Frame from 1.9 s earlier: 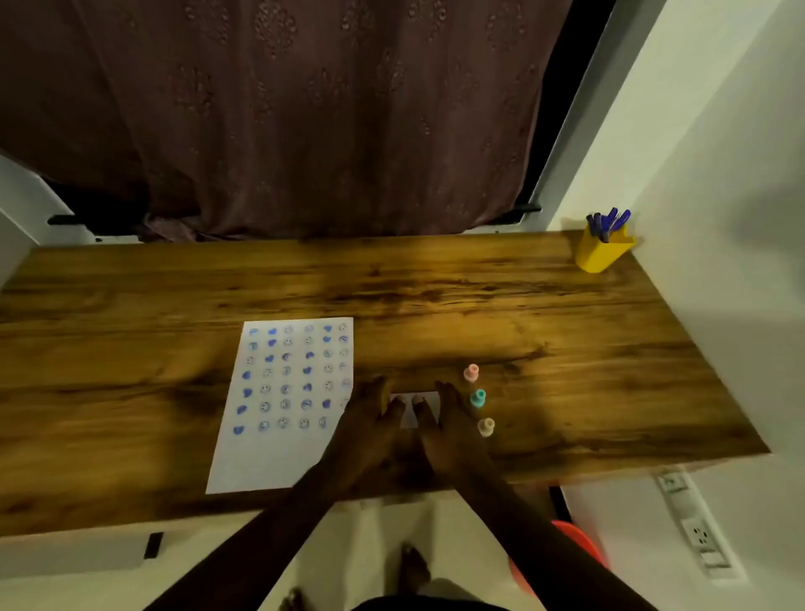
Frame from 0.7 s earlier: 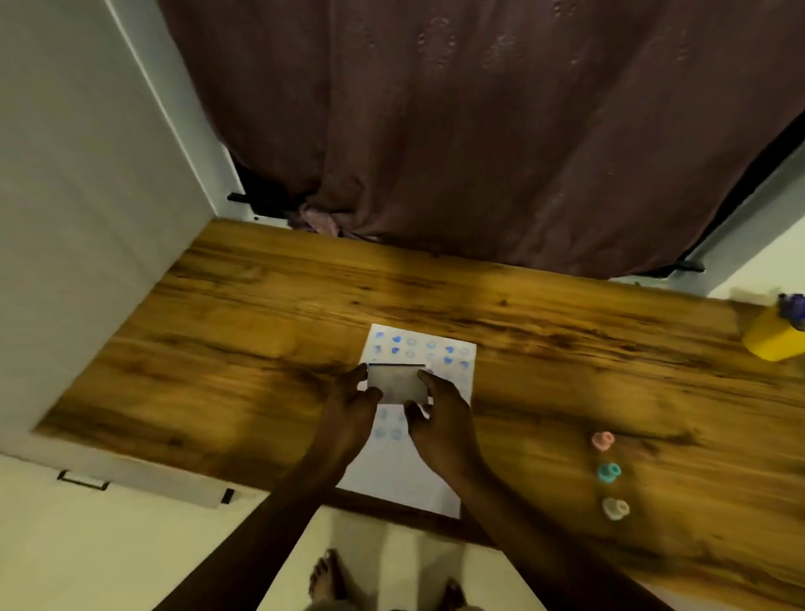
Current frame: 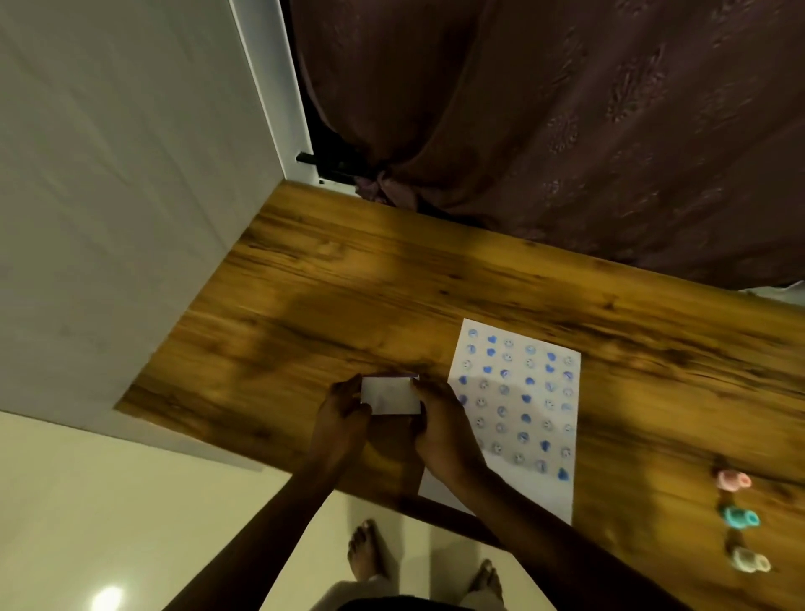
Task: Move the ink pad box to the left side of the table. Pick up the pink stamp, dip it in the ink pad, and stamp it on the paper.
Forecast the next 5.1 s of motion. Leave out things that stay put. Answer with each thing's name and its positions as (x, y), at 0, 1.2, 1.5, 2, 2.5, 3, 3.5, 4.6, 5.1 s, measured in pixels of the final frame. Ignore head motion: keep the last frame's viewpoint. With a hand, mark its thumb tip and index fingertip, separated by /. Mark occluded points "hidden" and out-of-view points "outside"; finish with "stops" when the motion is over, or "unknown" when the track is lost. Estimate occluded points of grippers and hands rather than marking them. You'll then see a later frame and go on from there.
ink pad box with white lid: (391, 396) (392, 385) (396, 382) stops
pink stamp: (732, 480) (732, 480) (732, 480) (732, 480) (732, 480) (732, 480) hidden (648, 415) (502, 399)
left hand: (364, 404)/(362, 380) (368, 413)/(369, 372) (371, 407)/(373, 373) (381, 414)/(377, 370) (383, 411)/(375, 367) (413, 403)/(402, 359) (580, 440)/(572, 399) (634, 437)/(629, 394) (505, 408)/(507, 391)
right hand: (408, 414)/(417, 372) (416, 361)/(418, 366) (415, 362)/(418, 363) (429, 362)/(434, 353) (423, 365)/(428, 357) (476, 366)/(475, 366) (674, 446)/(678, 433) (671, 406)/(661, 421) (512, 396)/(505, 395)

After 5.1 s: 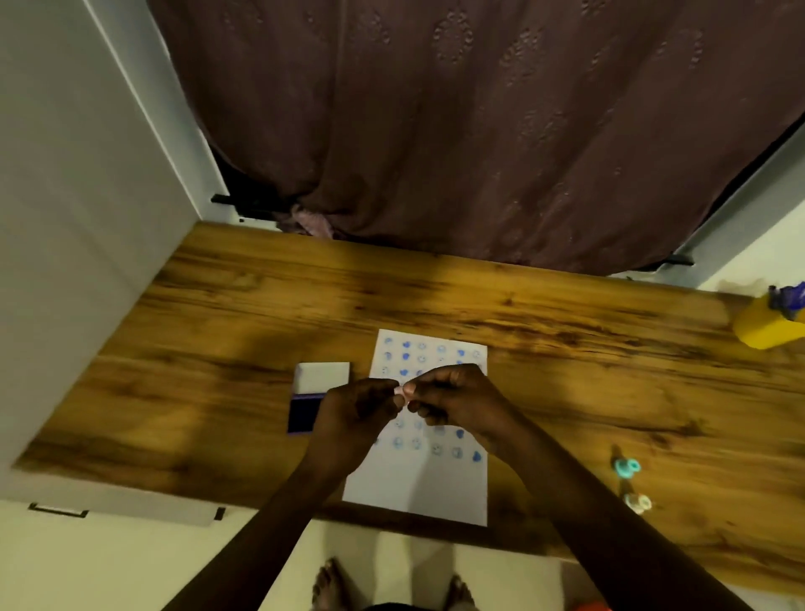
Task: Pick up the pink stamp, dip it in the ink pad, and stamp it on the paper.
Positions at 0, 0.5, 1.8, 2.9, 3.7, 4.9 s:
pink stamp: (404, 392) (330, 399) (360, 409) (371, 461) (413, 415) (532, 424)
left hand: (403, 398)/(405, 383) (268, 400)/(268, 395) (289, 415)/(287, 396) (320, 410)/(312, 382) (385, 410)/(390, 399) (522, 423)/(536, 406)
right hand: (407, 386)/(404, 387) (323, 397)/(327, 387) (352, 413)/(361, 411) (359, 453)/(369, 442) (410, 413)/(417, 402) (535, 425)/(535, 428)

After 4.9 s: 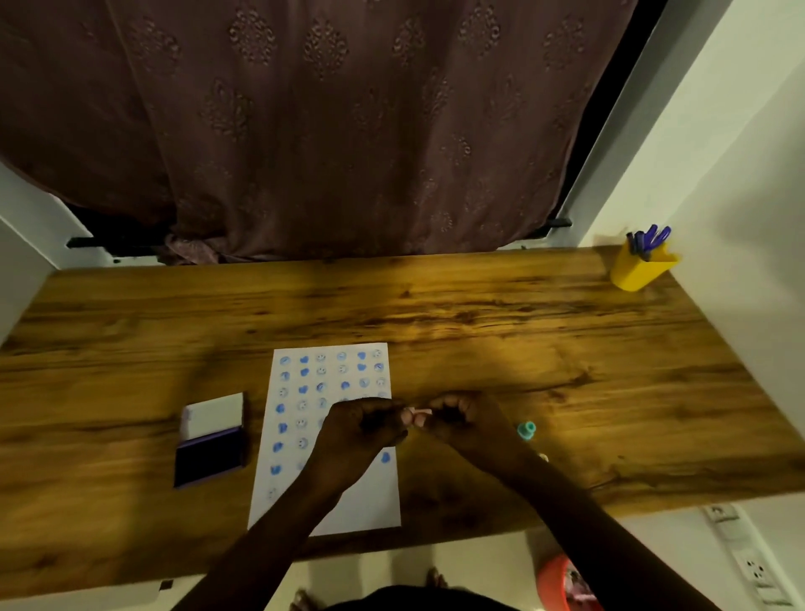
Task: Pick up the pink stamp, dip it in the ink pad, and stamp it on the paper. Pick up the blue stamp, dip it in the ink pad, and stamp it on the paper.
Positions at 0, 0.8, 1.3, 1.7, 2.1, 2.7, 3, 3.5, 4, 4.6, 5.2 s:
pink stamp: (416, 415) (451, 413) stops
blue stamp: (526, 431) hidden hidden (442, 422) (384, 427) (241, 436) (220, 451) (221, 455) (219, 446) (300, 485) (295, 489)
left hand: (405, 416)/(410, 396) (411, 418)/(413, 402) (428, 425)/(431, 415) (429, 427)/(430, 402) (372, 435)/(373, 408) (167, 465)/(173, 453) (111, 484)/(122, 479) (125, 479)/(135, 467) (125, 471)/(135, 457) (197, 476)/(192, 453) (200, 477)/(200, 455)
right hand: (415, 415)/(420, 417) (459, 408)/(461, 395) (517, 427)/(530, 419) (443, 403)/(448, 420) (388, 426)/(386, 418) (228, 442)/(238, 429) (211, 454)/(218, 437) (224, 458)/(225, 448) (214, 450)/(222, 429) (289, 488)/(300, 474) (288, 494)/(301, 476)

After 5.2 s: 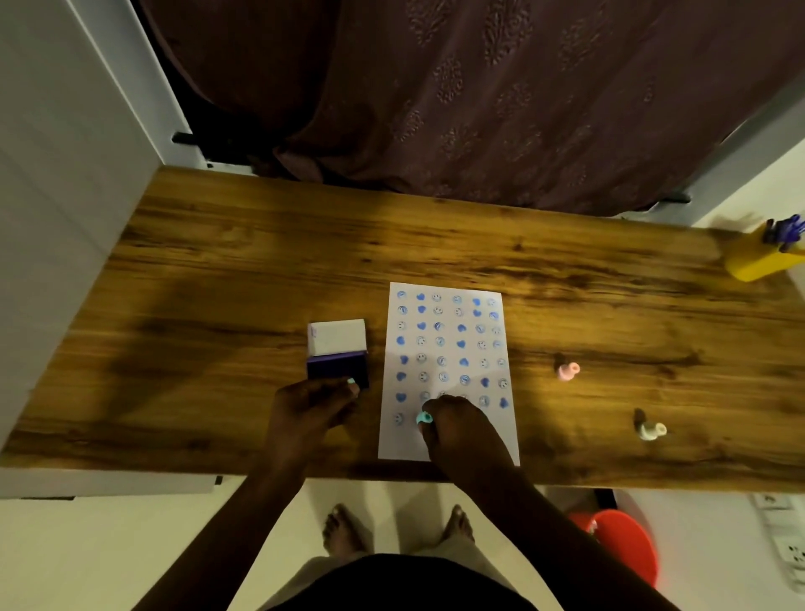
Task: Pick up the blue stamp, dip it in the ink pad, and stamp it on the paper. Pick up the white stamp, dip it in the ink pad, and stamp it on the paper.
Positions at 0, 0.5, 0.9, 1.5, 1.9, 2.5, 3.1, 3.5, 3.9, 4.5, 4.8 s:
blue stamp: (424, 418) (425, 416) (455, 386) (523, 410) (561, 420) (582, 407) (580, 397) (575, 403) stops
left hand: (353, 392)/(344, 373) (373, 392)/(368, 373) (420, 403)/(425, 384) (512, 417)/(531, 396) (564, 427)/(576, 400) (574, 432)/(567, 405) (564, 425)/(560, 407) (559, 421)/(557, 405) (566, 419)/(563, 405) (575, 419)/(572, 405) (583, 421)/(584, 401)
right hand: (418, 422)/(424, 407) (418, 417)/(425, 403) (459, 383)/(457, 377) (528, 414)/(521, 400) (575, 418)/(562, 414) (584, 408)/(587, 403) (581, 400)/(583, 387) (574, 404)/(575, 394) (631, 414)/(633, 386) (643, 430)/(646, 424) (643, 418)/(644, 414)

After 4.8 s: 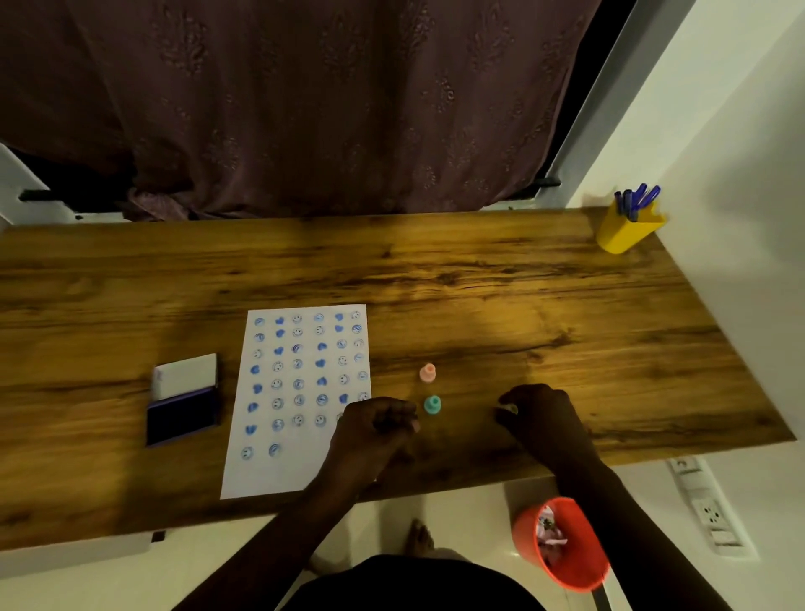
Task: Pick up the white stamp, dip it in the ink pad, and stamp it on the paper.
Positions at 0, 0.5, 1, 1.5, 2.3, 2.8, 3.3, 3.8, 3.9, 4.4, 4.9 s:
white stamp: (508, 408) (404, 398) (328, 394) (200, 397) (194, 409) (207, 374) (304, 431) (303, 437) (304, 437) (305, 427) (334, 402)
left hand: (419, 425)/(419, 403) (401, 406)/(400, 379) (304, 412)/(297, 386) (131, 443)/(137, 429) (102, 442)/(111, 427) (127, 440)/(128, 422) (196, 434)/(189, 416) (200, 436)/(189, 418) (200, 435)/(194, 416) (229, 424)/(222, 407) (313, 424)/(305, 389)
right hand: (495, 410)/(499, 404) (400, 382)/(406, 402) (327, 394)/(319, 383) (180, 401)/(199, 396) (187, 418)/(190, 401) (195, 380)/(208, 375) (289, 430)/(300, 426) (289, 439)/(300, 429) (289, 440)/(300, 428) (291, 430)/(305, 424) (335, 410)/(333, 395)

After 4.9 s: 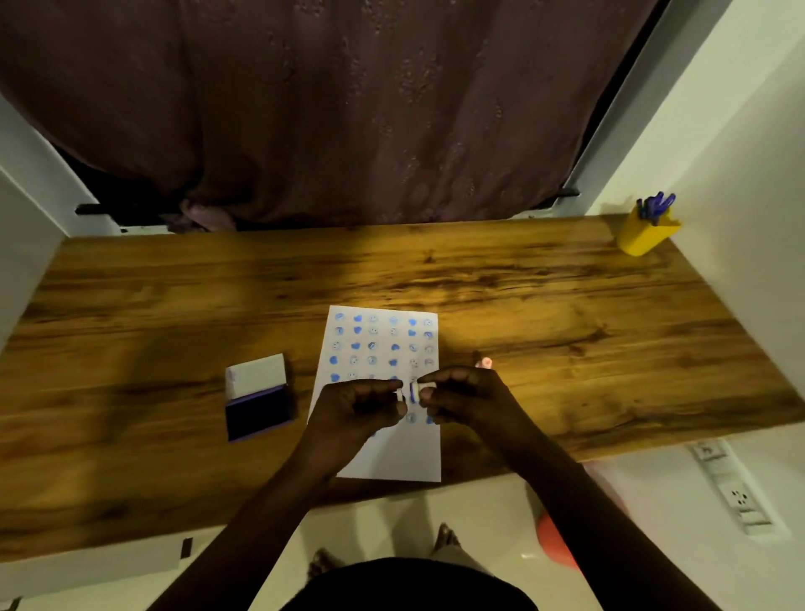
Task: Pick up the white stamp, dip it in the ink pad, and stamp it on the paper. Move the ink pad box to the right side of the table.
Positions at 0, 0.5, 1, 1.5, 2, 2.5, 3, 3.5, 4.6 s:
white stamp: (420, 389) (461, 390) (512, 364) (517, 375) stops
left hand: (406, 408)/(404, 374) (454, 400)/(461, 374) (482, 398)/(483, 369) (452, 385)/(451, 368) (444, 387)/(441, 369) (367, 383)/(355, 365) (320, 427)/(311, 411) (264, 436)/(251, 409) (213, 415)/(225, 392)
right hand: (426, 394)/(420, 382) (470, 394)/(462, 392) (516, 367)/(514, 358) (521, 373)/(520, 369) (516, 381)/(514, 362) (443, 381)/(439, 355) (391, 415)/(396, 375) (389, 418)/(389, 380) (285, 370)/(295, 375)

